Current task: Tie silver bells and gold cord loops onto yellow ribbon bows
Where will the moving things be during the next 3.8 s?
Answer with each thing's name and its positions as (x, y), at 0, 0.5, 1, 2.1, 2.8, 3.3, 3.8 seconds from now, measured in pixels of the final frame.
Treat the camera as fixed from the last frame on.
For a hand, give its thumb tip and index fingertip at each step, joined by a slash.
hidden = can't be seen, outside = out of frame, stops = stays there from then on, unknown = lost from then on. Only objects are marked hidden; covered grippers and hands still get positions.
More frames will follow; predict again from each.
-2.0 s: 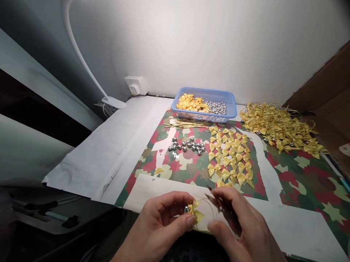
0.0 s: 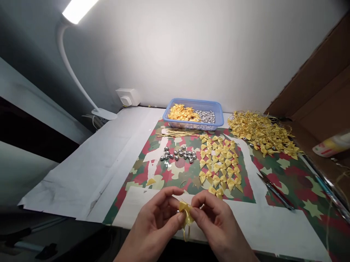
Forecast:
yellow ribbon bow with bell and loop: (185, 212) (184, 213) (184, 211) (204, 184) (203, 183) (198, 179) (199, 181)
left hand: (187, 208)/(183, 194) (182, 210)/(183, 188) (177, 192)/(188, 200) (193, 173)/(202, 182) (203, 181)/(199, 183) (201, 177)/(194, 166) (207, 190)/(198, 167)
right hand: (190, 207)/(192, 219) (193, 200)/(190, 207) (191, 198)/(192, 211) (217, 168)/(209, 179) (206, 167)/(200, 171) (204, 187)/(208, 196) (207, 178)/(207, 197)

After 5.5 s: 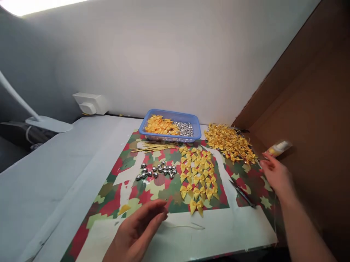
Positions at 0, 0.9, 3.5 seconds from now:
thin gold cord: (186, 226) (192, 245) hidden
left hand: (163, 214)/(165, 206) (165, 207)/(165, 219) outside
right hand: (258, 157)/(260, 155) (204, 225)/(202, 238) outside

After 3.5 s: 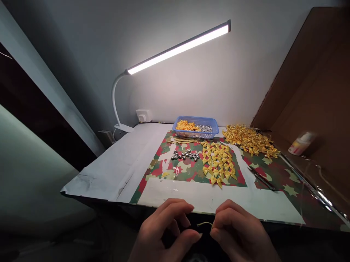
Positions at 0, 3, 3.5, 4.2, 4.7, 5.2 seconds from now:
thin gold cord: (205, 223) hidden hidden (226, 202) (230, 194) (224, 191)

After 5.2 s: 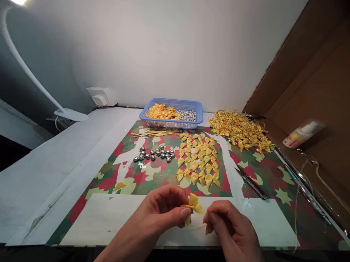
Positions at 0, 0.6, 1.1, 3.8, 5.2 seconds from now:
thin gold cord: (197, 228) (182, 234) (175, 227) hidden hidden
yellow ribbon bow: (192, 206) (172, 222) (165, 222) (160, 260) (167, 221)
left hand: (194, 208)/(189, 206) (171, 221)/(167, 215) (166, 230)/(162, 215) (169, 253)/(168, 257) (168, 212)/(175, 218)
right hand: (212, 209)/(207, 219) (193, 228)/(182, 229) (192, 234)/(176, 229) unknown

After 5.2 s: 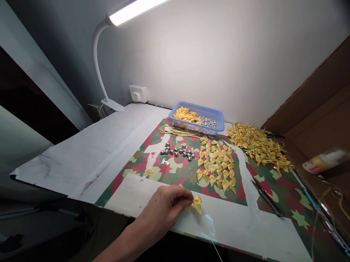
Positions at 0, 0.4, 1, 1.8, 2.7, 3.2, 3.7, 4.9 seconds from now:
thin gold cord: hidden hidden (205, 214) (196, 206) (207, 208) hidden hidden (199, 208)
yellow ribbon bow: (196, 202) (194, 197) (200, 195) (200, 195) (200, 195) (198, 197) (197, 198) (201, 196)
small silver bell: (190, 158) (190, 158) (191, 171) (194, 202) (197, 210) (192, 203) (193, 207) (196, 205)
left hand: (190, 199)/(195, 206) (188, 186)/(192, 192) (195, 162)/(195, 166) (194, 203)/(190, 198) (192, 213)/(201, 205) (190, 207)/(199, 197) (188, 194)/(191, 200) (189, 202)/(194, 206)

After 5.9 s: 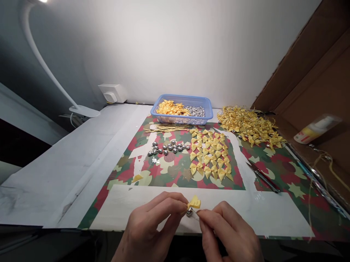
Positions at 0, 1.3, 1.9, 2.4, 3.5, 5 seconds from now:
thin gold cord: (195, 213) (189, 218) (188, 202) hidden (205, 198) (196, 219)
yellow ribbon bow: (194, 204) (197, 209) (198, 206) hidden (186, 227) (179, 208)
small silver bell: (189, 213) hidden hidden hidden (184, 237) (176, 226)
left hand: (178, 208)/(188, 218) (187, 214)/(191, 223) (185, 211)/(195, 219) (189, 218)/(199, 225) (188, 226)/(184, 224) (180, 206)/(180, 212)
right hand: (208, 218)/(198, 220) (198, 212)/(194, 226) (198, 206)/(204, 195) (200, 204)/(194, 214) (217, 162)/(220, 164) (224, 213)/(212, 210)

